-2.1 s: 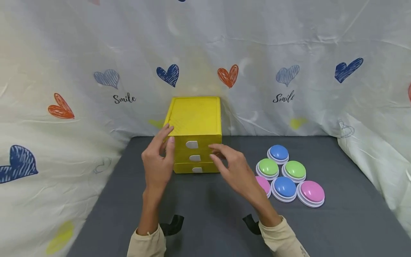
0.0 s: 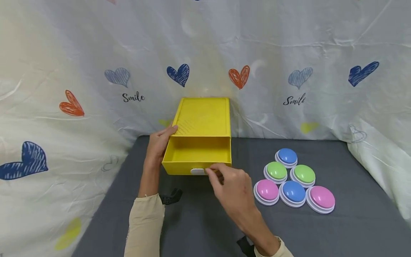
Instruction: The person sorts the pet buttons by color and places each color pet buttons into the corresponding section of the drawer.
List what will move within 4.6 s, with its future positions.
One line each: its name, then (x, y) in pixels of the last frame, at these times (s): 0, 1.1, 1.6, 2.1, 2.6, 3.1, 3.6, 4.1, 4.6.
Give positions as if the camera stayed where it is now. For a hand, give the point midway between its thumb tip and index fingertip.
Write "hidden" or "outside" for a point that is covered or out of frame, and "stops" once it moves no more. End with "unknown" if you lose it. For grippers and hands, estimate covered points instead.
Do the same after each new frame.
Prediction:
pink pet button: (266, 191) (265, 191) (266, 164) (192, 147) (182, 150) (182, 157) (186, 156) stops
right hand: (197, 168) (248, 187) (248, 162) (178, 143) (165, 150) (170, 157) (192, 147) (272, 161) (300, 188)

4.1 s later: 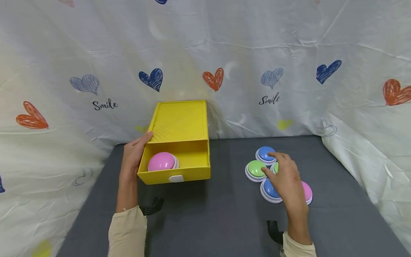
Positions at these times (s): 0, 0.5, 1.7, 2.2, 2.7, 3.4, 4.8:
yellow drawer with white handle: (176, 166) (176, 166) (176, 166) (176, 166) (176, 166) (176, 166) (178, 149)
pink pet button: (302, 192) (299, 191) (280, 164) (204, 149) (189, 155) (188, 160) hidden
right hand: (251, 161) (279, 185) (263, 164) (190, 146) (174, 156) (176, 156) (169, 150)

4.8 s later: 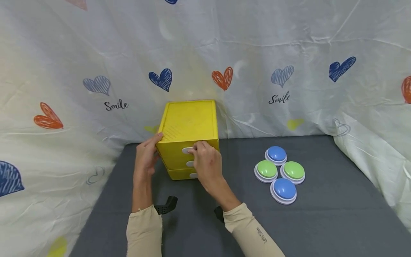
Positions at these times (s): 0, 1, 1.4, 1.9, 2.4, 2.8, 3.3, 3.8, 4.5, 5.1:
yellow drawer with white handle: (191, 163) (190, 176) (190, 181) stops
blue pet button: (284, 190) (284, 190) (284, 190) (284, 190) (283, 189) (283, 189) (280, 183) (228, 164) (176, 171) (177, 178)
right hand: (179, 150) (182, 183) (181, 190) (220, 167) (259, 180) (264, 185) (262, 177) (213, 160) (163, 170) (162, 178)

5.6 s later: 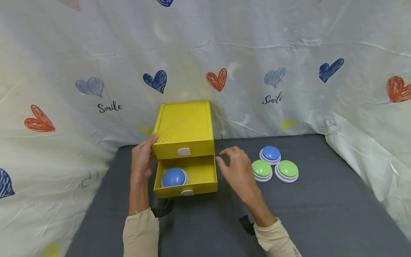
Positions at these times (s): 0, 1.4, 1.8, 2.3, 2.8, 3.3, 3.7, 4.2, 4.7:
blue pet button: (270, 154) (269, 152) (267, 151) (253, 168) (220, 171) (198, 169) (200, 174) stops
right hand: (205, 157) (253, 149) (252, 149) (237, 164) (205, 169) (180, 169) (182, 175) (183, 178) (182, 192)

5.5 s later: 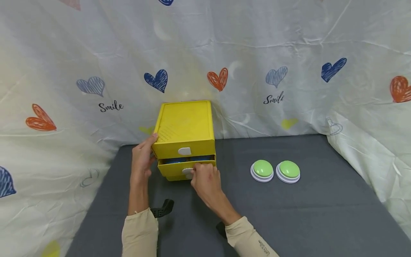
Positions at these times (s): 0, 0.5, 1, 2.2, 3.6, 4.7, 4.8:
yellow drawer with white handle: (189, 178) (190, 175) (189, 182) (189, 190) stops
green pet button: (262, 170) (262, 170) (262, 170) (262, 170) (252, 167) (188, 184) (187, 183)
right hand: (182, 170) (182, 174) (187, 184) (199, 175) (236, 163) (174, 177) (172, 176)

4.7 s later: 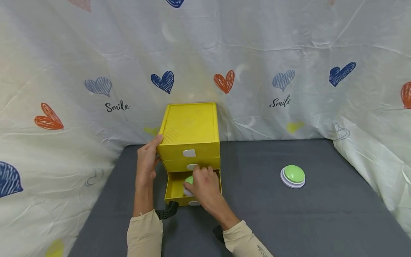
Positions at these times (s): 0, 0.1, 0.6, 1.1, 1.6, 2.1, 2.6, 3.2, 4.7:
green pet button: (193, 186) (191, 184) (187, 188) (182, 188) stops
green pet button: (293, 175) (293, 175) (293, 175) (293, 175) (293, 175) (291, 174) (291, 174) (237, 172) (206, 187)
right hand: (178, 178) (176, 178) (172, 186) (169, 187) (200, 174) (273, 171) (274, 171) (224, 169) (185, 200)

